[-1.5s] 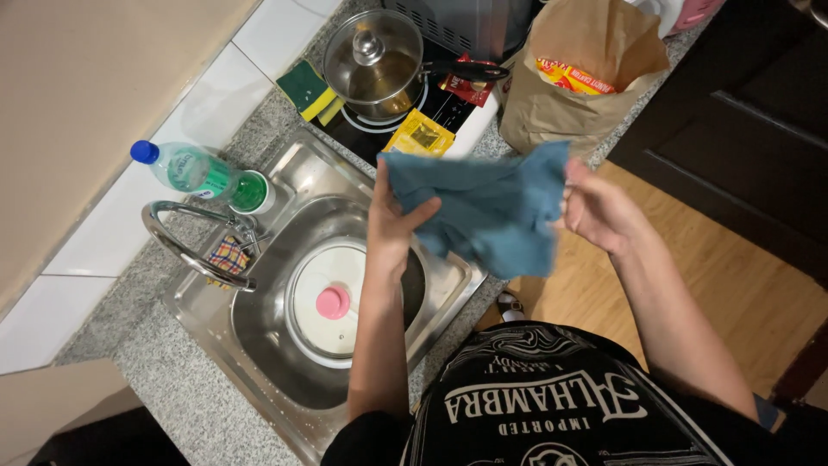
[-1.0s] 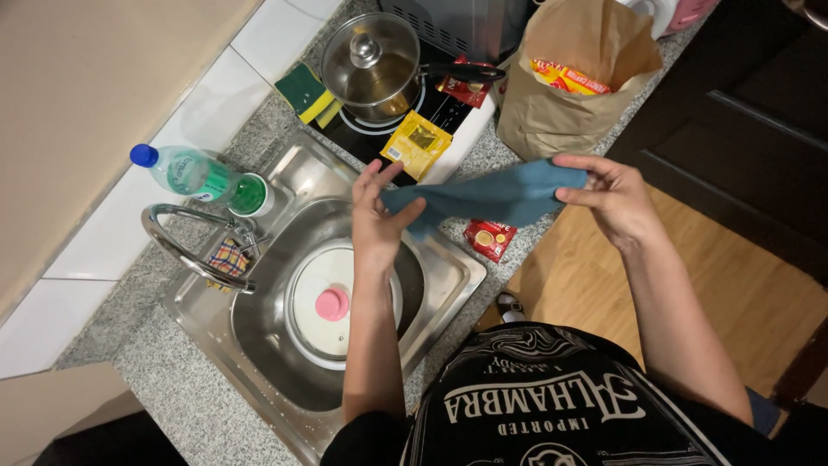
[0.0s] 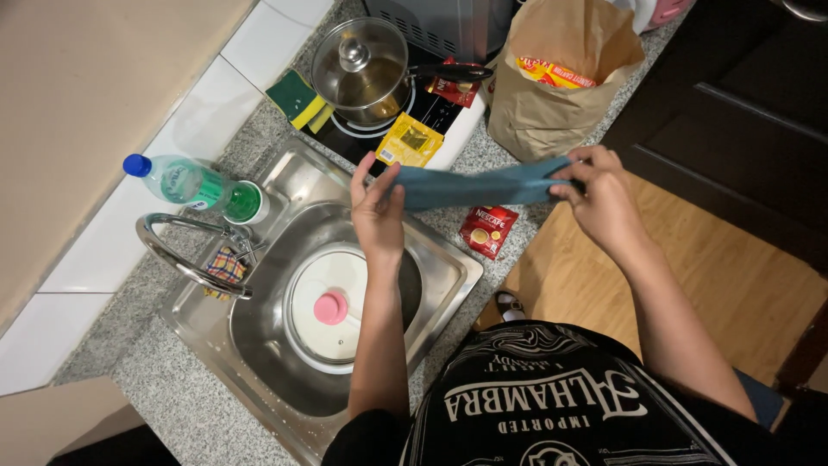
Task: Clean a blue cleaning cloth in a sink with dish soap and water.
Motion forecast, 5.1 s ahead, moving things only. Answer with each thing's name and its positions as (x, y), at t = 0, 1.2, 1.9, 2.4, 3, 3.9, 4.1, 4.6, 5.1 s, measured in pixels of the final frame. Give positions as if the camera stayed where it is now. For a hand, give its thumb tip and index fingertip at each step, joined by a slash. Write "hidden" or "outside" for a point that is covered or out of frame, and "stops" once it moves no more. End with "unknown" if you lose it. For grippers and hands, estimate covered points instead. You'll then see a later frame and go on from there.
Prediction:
blue cleaning cloth: (481, 188) (493, 247) (481, 223) (493, 232) (488, 208) (481, 229) (477, 220) (483, 237) (468, 213)
left hand: (400, 187)/(396, 165) (482, 180)/(492, 194) (461, 187)/(468, 195) (506, 192)/(482, 182) (452, 161)/(453, 165) (470, 170)/(495, 188) (467, 169)/(485, 186) (476, 176)/(486, 187) (445, 160)/(445, 181)
right hand: (551, 189)/(555, 179) (476, 193)/(480, 222) (500, 184)/(494, 191) (502, 163)/(503, 191) (489, 194)/(499, 183) (485, 172)/(488, 196) (450, 218)/(464, 222) (478, 171)/(486, 197) (486, 163)/(485, 184)

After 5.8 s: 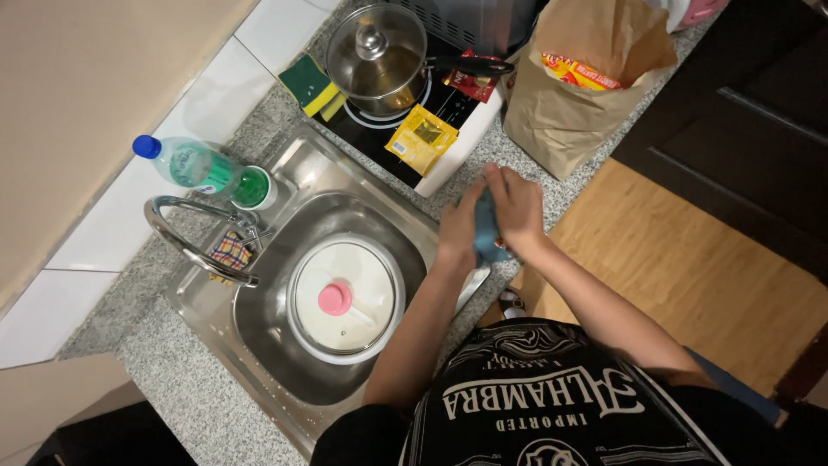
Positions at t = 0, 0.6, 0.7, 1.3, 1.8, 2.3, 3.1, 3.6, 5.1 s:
blue cleaning cloth: (485, 228) (491, 211) (496, 200) (490, 215) (482, 203) (491, 194) (480, 183) stops
left hand: (484, 176)/(477, 197) (495, 173)/(482, 175) (461, 170)/(463, 181) (475, 180)/(489, 199) (480, 177)/(474, 161) (489, 188)/(484, 169) (476, 176)/(459, 126) (478, 178)/(468, 152) (456, 170)/(448, 159)
right hand: (486, 167)/(494, 192) (513, 166)/(512, 178) (540, 152)/(534, 162) (469, 196)/(477, 212) (507, 170)/(499, 164) (515, 161)/(516, 174) (475, 210)/(484, 192) (501, 187)/(501, 184) (526, 176)/(529, 161)

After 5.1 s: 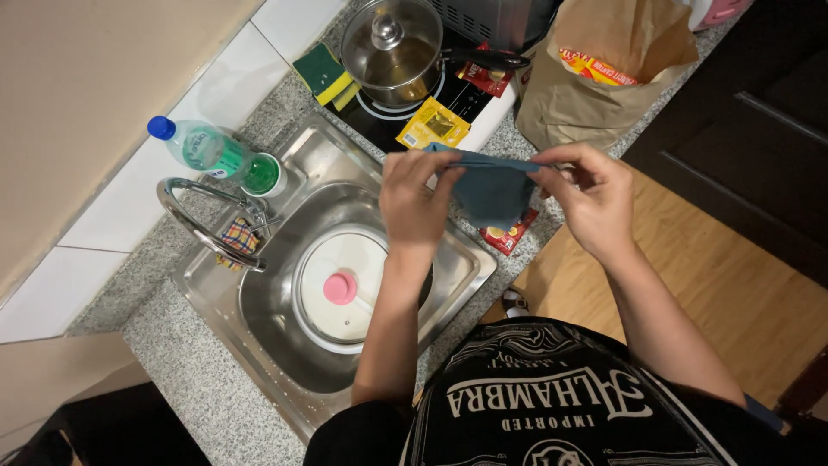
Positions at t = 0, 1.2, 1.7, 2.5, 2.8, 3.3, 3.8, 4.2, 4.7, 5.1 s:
blue cleaning cloth: (492, 185) (474, 194) (423, 207) (367, 244) (349, 258) (335, 284) (326, 302) (303, 300) (270, 314) (272, 318)
left hand: (464, 167)/(457, 155) (439, 174)/(437, 165) (372, 202)/(372, 200) (319, 247)/(293, 254) (310, 267)/(285, 275) (286, 299)/(273, 310) (266, 334)/(284, 321) (265, 332)/(254, 327) (265, 310)/(252, 309) (264, 310)/(249, 311)
right hand: (535, 175)/(538, 160) (542, 167)/(544, 157) (478, 171)/(480, 160) (409, 191)/(407, 178) (384, 210)/(374, 194) (365, 228)/(363, 215) (357, 244)/(355, 233) (329, 244)/(334, 227) (274, 308)/(259, 284) (261, 307)/(256, 292)

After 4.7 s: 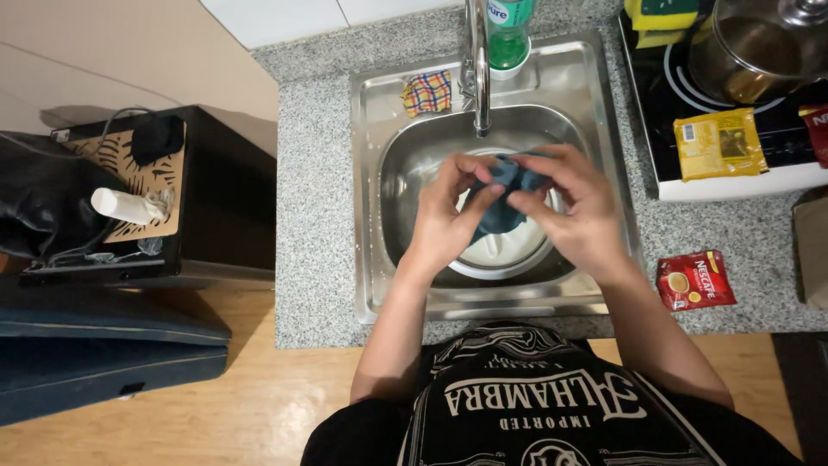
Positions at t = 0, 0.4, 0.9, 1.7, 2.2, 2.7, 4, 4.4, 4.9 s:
blue cleaning cloth: (502, 197) (497, 201) (513, 188) (490, 194) (479, 176) (481, 186) (496, 187) (487, 191) (485, 178)
left hand: (499, 188)/(490, 177) (495, 186)/(482, 176) (510, 215)/(499, 192) (476, 173)/(486, 161) (488, 210)/(466, 162) (449, 197)/(397, 154) (488, 176)/(478, 178) (513, 179)/(478, 164) (495, 153)/(484, 149)
right hand: (509, 194)/(521, 161) (496, 182)/(504, 163) (528, 151)/(538, 144) (539, 140)/(514, 148) (518, 176)/(526, 156) (520, 164)/(527, 142) (502, 170)/(515, 165) (513, 169)/(500, 168) (499, 158)/(499, 146)

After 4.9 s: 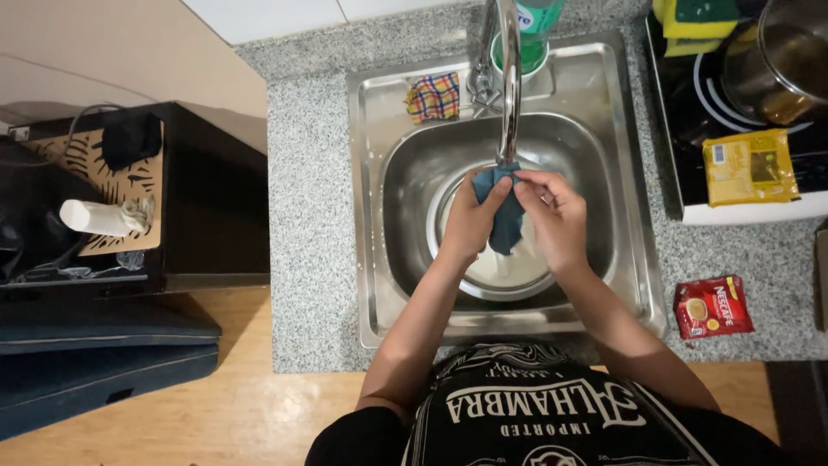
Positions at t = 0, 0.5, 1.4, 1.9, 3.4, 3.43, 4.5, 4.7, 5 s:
blue cleaning cloth: (501, 203) (511, 179) (491, 120) (485, 120) (493, 148) (498, 155) (516, 222) (508, 213) (494, 192)
chrome faucet handle: (486, 105) (486, 105) (487, 84) (490, 92) (491, 106) stops
left hand: (513, 178)/(499, 170) (511, 146)/(504, 146) (491, 89)/(486, 92) (484, 91)/(481, 94) (508, 124)/(492, 118) (514, 128)/(499, 117) (537, 163)/(530, 170) (508, 129)/(518, 149) (481, 126)/(501, 152)
right hand: (518, 185)/(518, 172) (516, 157)/(526, 140) (512, 117)/(515, 86) (489, 81)/(498, 95) (508, 120)/(509, 116) (510, 123)/(508, 121) (489, 222)/(487, 209) (489, 218)/(489, 218) (492, 210)/(493, 211)

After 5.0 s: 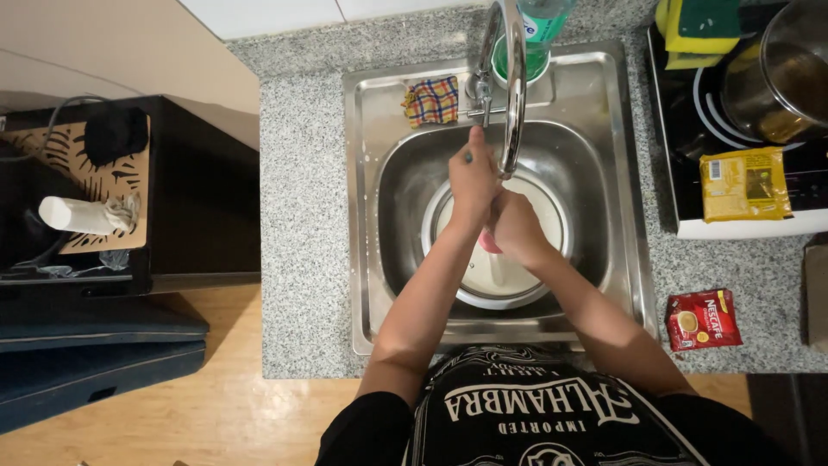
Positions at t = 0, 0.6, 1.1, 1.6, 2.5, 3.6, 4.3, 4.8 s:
blue cleaning cloth: (492, 201) (514, 190) (508, 200) (506, 207) hidden (499, 193) (492, 201) (504, 224)
left hand: (480, 134)/(500, 161) (533, 163)/(527, 154) (499, 148)/(500, 143) (555, 164)/(562, 151) (502, 138)/(515, 148) (507, 134)/(518, 154) (501, 144)/(513, 126) (503, 153)/(513, 178)
right hand: (490, 218)/(490, 218) (512, 177)/(497, 175) (526, 158)/(518, 163) (500, 189)/(500, 197) (492, 208)/(494, 211) (488, 208)/(491, 214) (501, 180)/(506, 181) (501, 158)/(507, 184)

